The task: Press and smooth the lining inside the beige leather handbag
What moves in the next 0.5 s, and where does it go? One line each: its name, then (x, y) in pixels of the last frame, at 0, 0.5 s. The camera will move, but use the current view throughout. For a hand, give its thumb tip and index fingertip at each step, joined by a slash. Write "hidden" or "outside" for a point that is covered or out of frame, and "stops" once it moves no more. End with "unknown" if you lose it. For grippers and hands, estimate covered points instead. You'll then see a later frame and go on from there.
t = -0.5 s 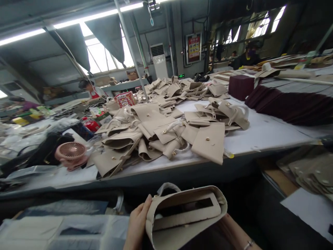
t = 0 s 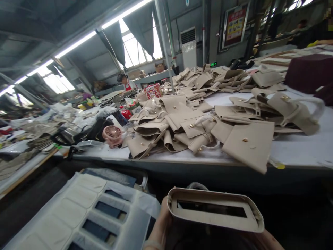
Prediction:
beige leather handbag with open base: (214, 219) (206, 213)

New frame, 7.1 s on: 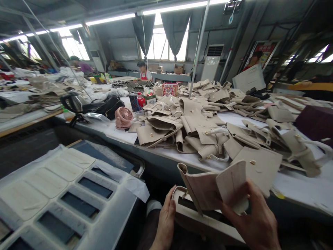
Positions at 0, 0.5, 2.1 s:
beige leather handbag with open base: (206, 222) (198, 223) (210, 213)
beige lining insert with base panel: (216, 189) (210, 197) (212, 208)
right hand: (225, 197)/(248, 177) (225, 208)/(227, 186) (192, 216)/(182, 202)

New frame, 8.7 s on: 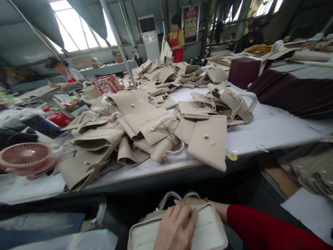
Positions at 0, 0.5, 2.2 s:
beige leather handbag with open base: (177, 231) (180, 238) (151, 249)
beige lining insert with base panel: (177, 230) (180, 237) outside
left hand: (192, 225)/(197, 210) (198, 232)/(198, 214) (150, 211)/(148, 219)

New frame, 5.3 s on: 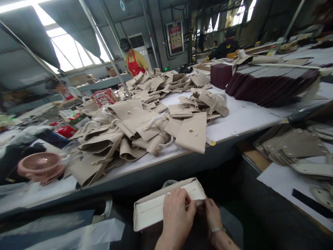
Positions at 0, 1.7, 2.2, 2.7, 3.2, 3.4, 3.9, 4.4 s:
beige leather handbag with open base: (169, 208) (163, 214) (167, 207) (164, 208) (174, 202) (173, 203) (178, 205) (182, 193)
beige lining insert with base panel: (168, 204) (162, 207) (166, 203) (164, 203) (172, 198) (171, 200) (180, 201) (192, 189)
right hand: (205, 194)/(202, 198) (157, 242)/(146, 228) (152, 242)/(144, 231) (198, 213)/(194, 203) (199, 184)/(194, 180) (197, 184)/(193, 182) (202, 187)/(193, 189) (209, 173)/(207, 182)

